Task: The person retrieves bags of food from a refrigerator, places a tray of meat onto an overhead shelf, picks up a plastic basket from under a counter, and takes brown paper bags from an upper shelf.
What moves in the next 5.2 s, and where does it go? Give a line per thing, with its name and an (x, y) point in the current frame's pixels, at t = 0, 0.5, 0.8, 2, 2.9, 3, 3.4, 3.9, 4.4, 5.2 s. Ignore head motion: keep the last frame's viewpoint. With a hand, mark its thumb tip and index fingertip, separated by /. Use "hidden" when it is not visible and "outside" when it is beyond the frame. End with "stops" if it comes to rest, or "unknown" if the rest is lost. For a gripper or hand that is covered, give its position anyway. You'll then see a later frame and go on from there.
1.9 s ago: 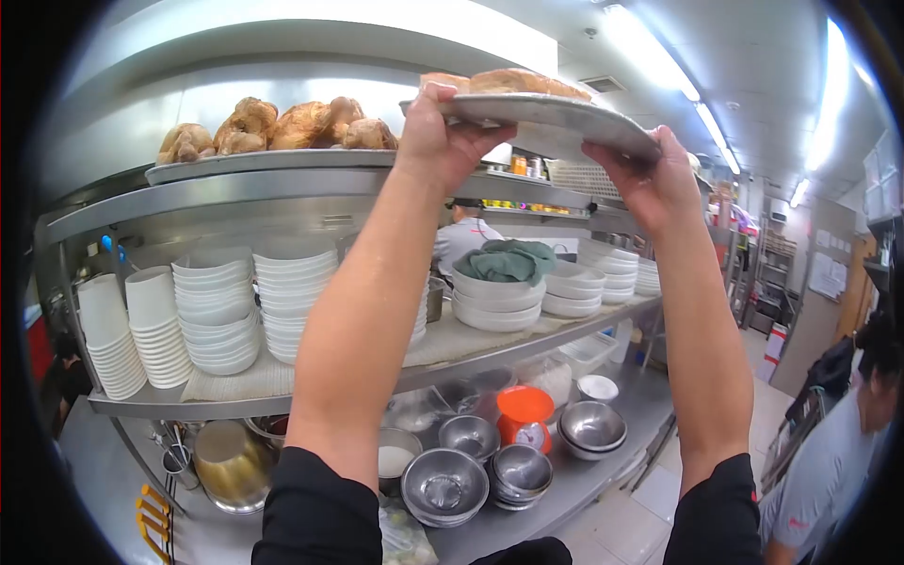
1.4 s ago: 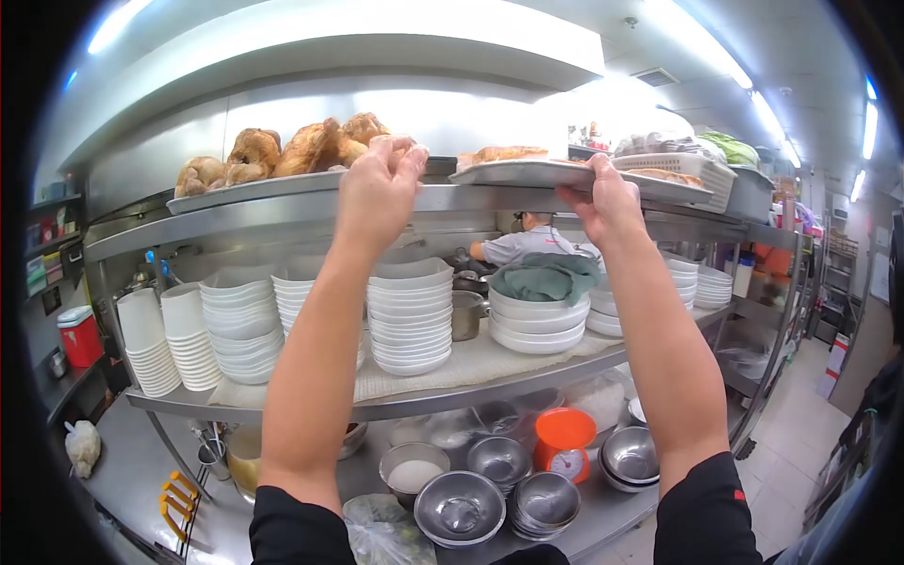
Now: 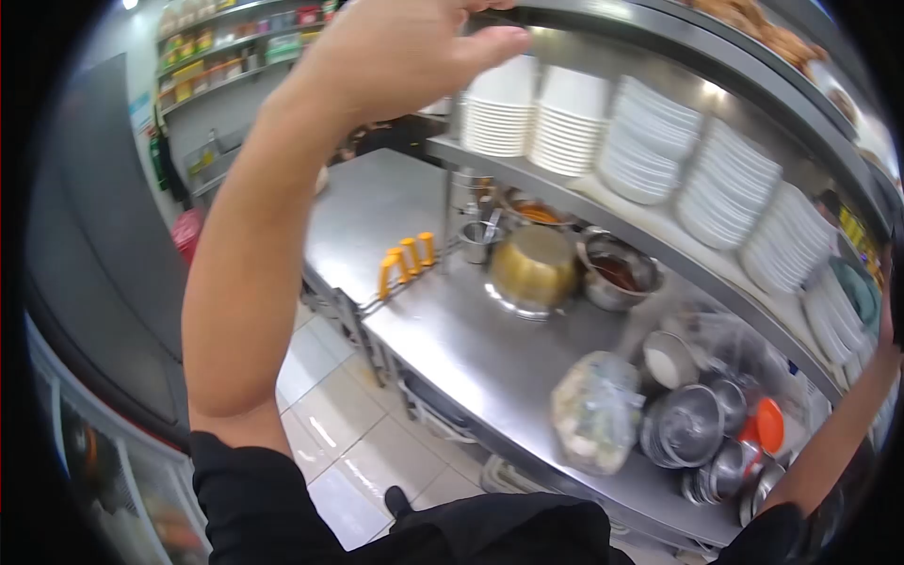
grey freezer door: (120, 240) (120, 240) (120, 240) (146, 164) (102, 185) (100, 193) (100, 208) (94, 208) (89, 208) (128, 156)
small bag of pale frozen food: hidden hidden hidden hidden (94, 161) (94, 161) (94, 161) (77, 174) (107, 162) (152, 145)
left hand: (518, 34)/(493, 5) (238, 172)/(242, 162) (243, 270)/(238, 268) (182, 210)/(171, 199) (155, 158)/(138, 164) (159, 156)/(141, 163) (155, 162)/(150, 167) unknown

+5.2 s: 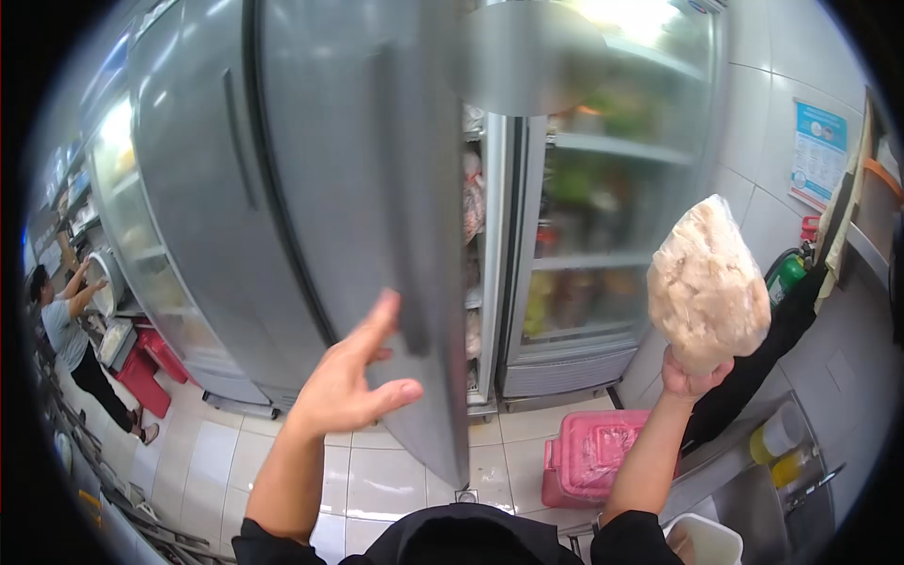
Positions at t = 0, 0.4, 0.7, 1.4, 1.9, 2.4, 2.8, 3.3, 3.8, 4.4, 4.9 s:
grey freezer door: (374, 212) (306, 284) stops
small bag of pale frozen food: (708, 287) (327, 396) (168, 453) (162, 382) (115, 479) hidden hidden hidden hidden hidden hidden
white perforated plastic basket: hidden hidden hidden hidden (128, 488) (128, 488) (128, 488) (128, 488) (127, 485) (123, 482) (112, 465)
second white plastic basket: hidden hidden hidden hidden hidden hidden hidden (132, 492) (132, 492) (124, 486) (108, 466)
left hand: (419, 384)/(388, 294) (247, 464)/(317, 396) (176, 451)/(177, 430) unknown
right hand: (728, 354)/(720, 313) (404, 450)/(392, 393) (187, 459)/(179, 406) (165, 373)/(161, 369) (96, 456)/(93, 457) unknown

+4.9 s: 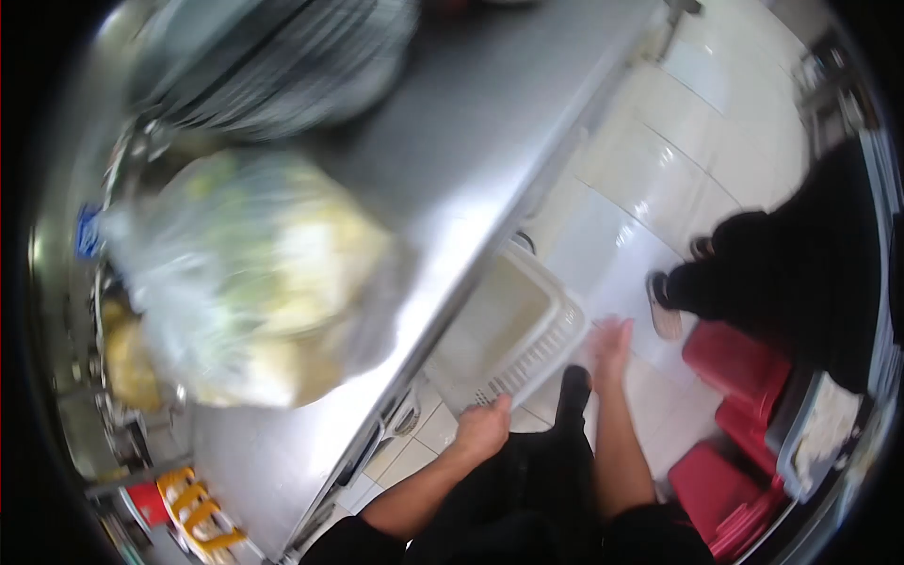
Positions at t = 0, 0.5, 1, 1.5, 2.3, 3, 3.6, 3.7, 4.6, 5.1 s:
white perforated plastic basket: (508, 339) (516, 422) (485, 502) (450, 484) (658, 516) (213, 539) (182, 498) (182, 498) hidden hidden
second white plastic basket: (497, 325) (497, 397) (488, 425) (467, 363) (426, 398) (426, 398) (426, 398) (426, 398) hidden hidden
left hand: (506, 416)/(503, 409) (536, 510)/(539, 496) (490, 538)/(499, 527) (462, 522)/(465, 513) outside (164, 550)/(158, 540) unknown
right hand: (627, 323)/(609, 317) (570, 430)/(560, 425) (557, 440)/(555, 437) (536, 381)/(539, 357) (739, 388)/(697, 417) outside outside unknown

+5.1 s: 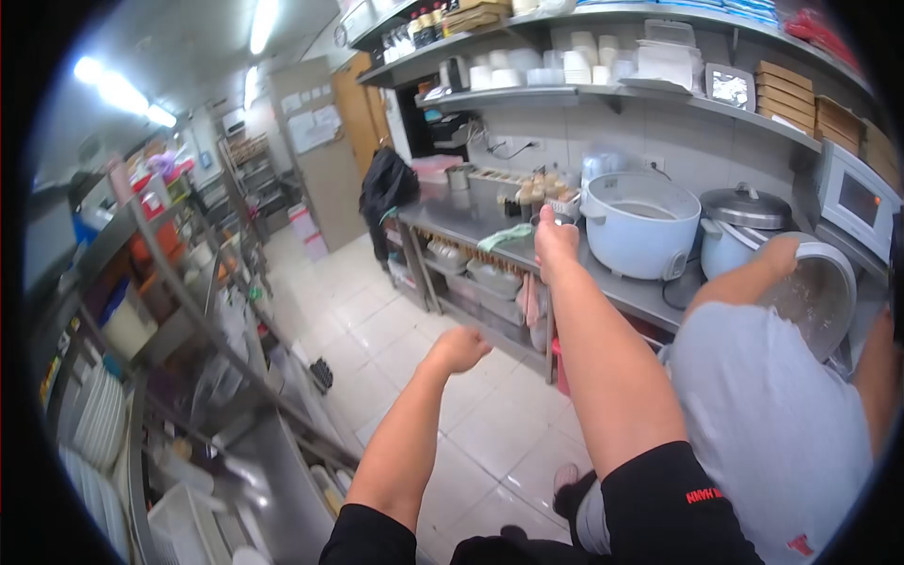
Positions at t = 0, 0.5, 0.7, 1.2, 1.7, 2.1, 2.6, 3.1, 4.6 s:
brown paper bag: (477, 6) (477, 6) (477, 6) (477, 6) (468, 3) outside outside (457, 0) (488, 24)
second brown paper bag: hidden hidden hidden hidden (456, 13) (458, 10) (459, 4) (450, 10) (484, 28)
left hand: (491, 347)/(478, 347) (336, 293)/(331, 298) (362, 232)/(354, 239) (437, 94)/(433, 86) (462, 26)/(446, 12) (465, 23)/(456, 18) (464, 22)/(456, 18) (465, 22)/(457, 16) (441, 4)/outside
right hand: (548, 208)/(553, 230) (603, 112)/(612, 123) (597, 59)/(607, 70) (470, 34)/(477, 30) (460, 9)/(466, 6) (459, 9)/(464, 6) (461, 1)/outside outside outside

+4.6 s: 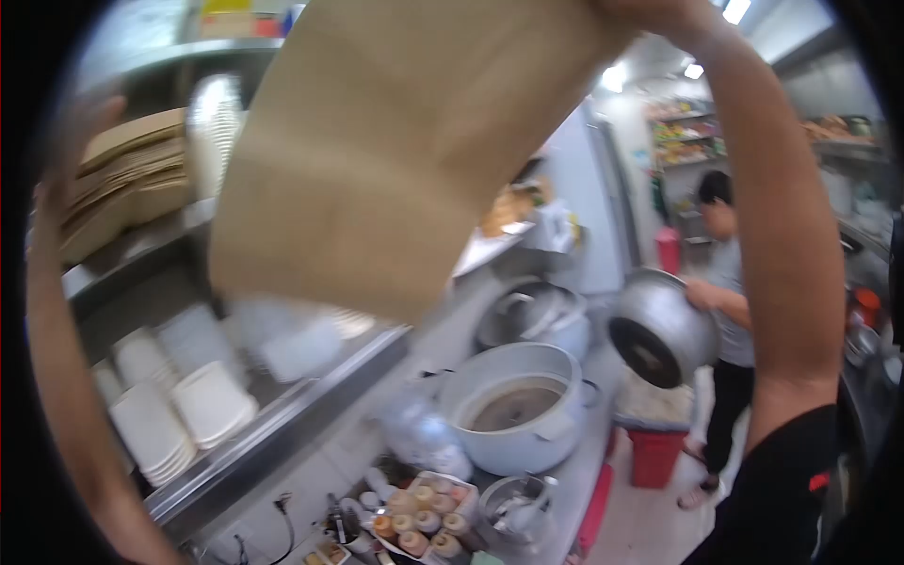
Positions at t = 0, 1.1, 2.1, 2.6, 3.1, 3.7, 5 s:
brown paper bag: (395, 148) (821, 457) (885, 363) (865, 272) (801, 221) (818, 182) (799, 169)
second brown paper bag: (395, 155) (819, 462) (882, 375) (864, 282) (852, 262) (835, 267) (804, 256)
left hand: (103, 86)/(112, 73) (801, 478)/(796, 473) (867, 359)/(866, 360) (847, 285)/(847, 288) (786, 224)/(790, 222) (807, 186)/(810, 183) (799, 190)/(804, 202)

